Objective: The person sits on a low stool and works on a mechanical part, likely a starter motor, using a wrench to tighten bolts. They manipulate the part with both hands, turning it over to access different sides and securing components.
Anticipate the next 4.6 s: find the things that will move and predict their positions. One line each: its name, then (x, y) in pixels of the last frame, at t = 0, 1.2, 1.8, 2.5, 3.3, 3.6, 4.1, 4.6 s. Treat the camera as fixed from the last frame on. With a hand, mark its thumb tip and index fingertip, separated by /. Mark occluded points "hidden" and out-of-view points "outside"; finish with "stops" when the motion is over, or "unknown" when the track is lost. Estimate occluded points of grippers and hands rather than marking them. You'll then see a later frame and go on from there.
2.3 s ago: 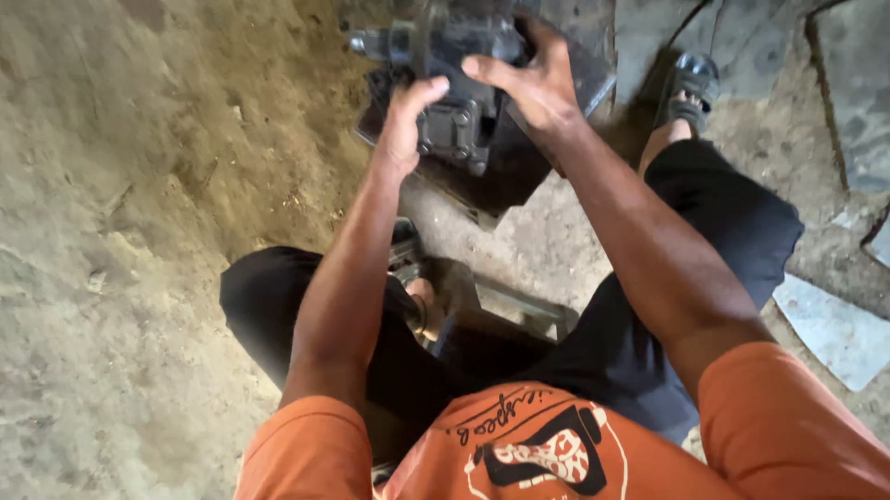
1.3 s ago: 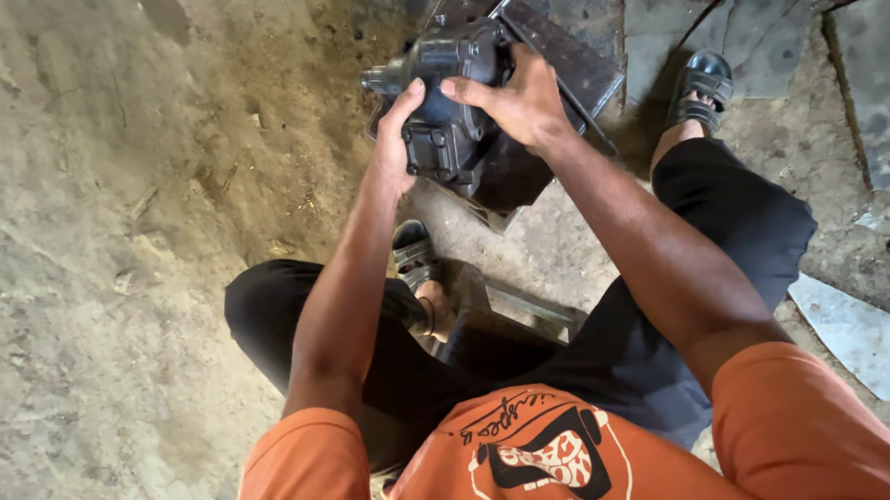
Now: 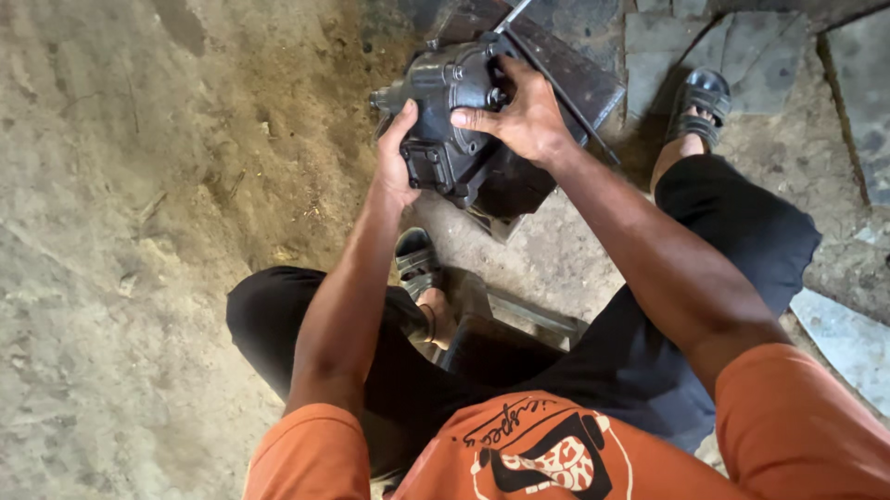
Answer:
dark grey metal gearbox housing: (452, 114) (452, 119) (455, 111) (459, 147) (445, 133) (451, 127) stops
left hand: (408, 105)/(440, 103) (412, 117)/(416, 147) (404, 130)/(395, 139) (410, 159)/(403, 175) (428, 156)/(410, 152) (432, 151)/(420, 152) (431, 153)/(418, 154) (432, 152)/(416, 146)
right hand: (455, 126)/(503, 55) (496, 118)/(509, 83) (520, 116)/(527, 87) (513, 155)/(520, 129) (496, 115)/(499, 91) stops

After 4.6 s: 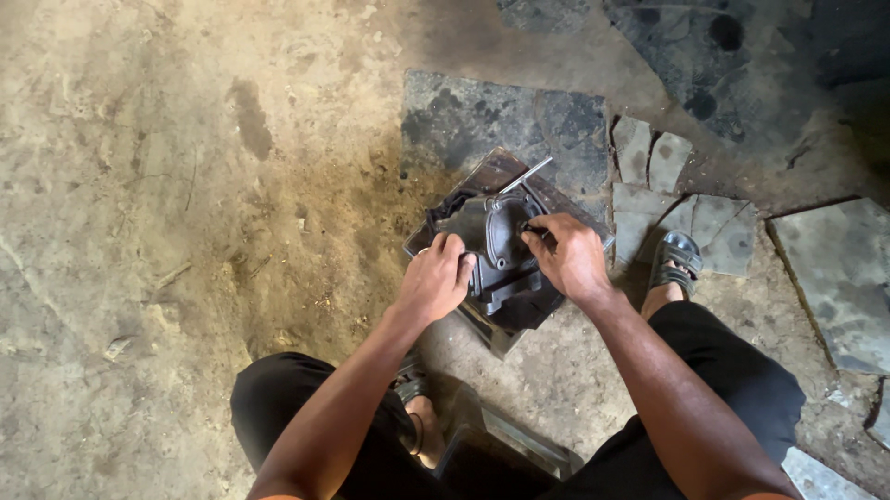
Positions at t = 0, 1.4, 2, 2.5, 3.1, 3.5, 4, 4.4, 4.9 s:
left hand: (470, 256)/(456, 249) (474, 257)/(458, 259) (477, 256)/(458, 254) (478, 258)/(457, 253) (480, 260)/(455, 251) (458, 244)/(450, 242) (447, 254)/(443, 253) stops
right hand: (526, 237)/(535, 221) (572, 224)/(573, 207) (565, 237)/(567, 221) (560, 241)/(562, 228) (553, 243)/(556, 229) (521, 235)/(526, 225) (464, 271)/(472, 255) stops

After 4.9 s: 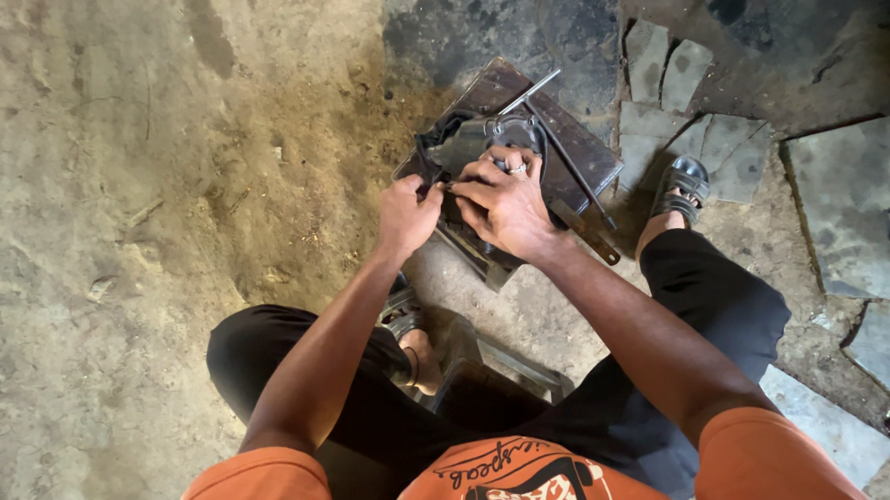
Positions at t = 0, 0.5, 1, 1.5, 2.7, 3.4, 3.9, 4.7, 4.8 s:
right hand: (463, 208)/(458, 192) (460, 210)/(460, 190) (461, 206)/(459, 188) (457, 213)/(463, 191) (456, 217)/(458, 194) (457, 218)/(454, 195) (457, 212)/(447, 195) (502, 160)/(490, 158) (497, 165)/(488, 164)

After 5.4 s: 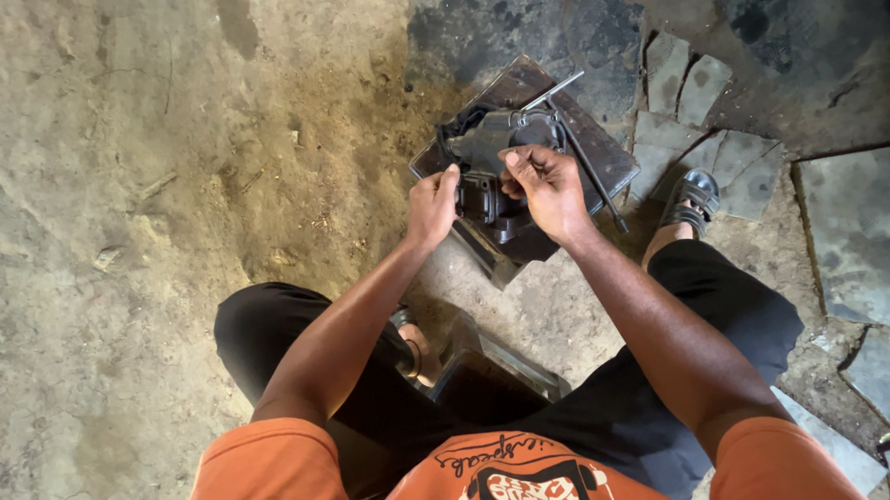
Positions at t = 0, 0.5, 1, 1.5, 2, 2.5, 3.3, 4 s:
left hand: (455, 168)/(461, 188) (453, 170)/(459, 193) (445, 166)/(449, 187) (491, 168)/(481, 158) (463, 198)/(450, 198) (460, 198)/(453, 207) (459, 204)/(451, 200) (454, 195)/(452, 201)
right hand: (513, 158)/(502, 160) (512, 158)/(502, 160) (511, 158)/(501, 162) (514, 157)/(501, 163) (481, 217)/(488, 200) (483, 227)/(486, 211) (478, 225)/(482, 209) (477, 223)/(486, 208)

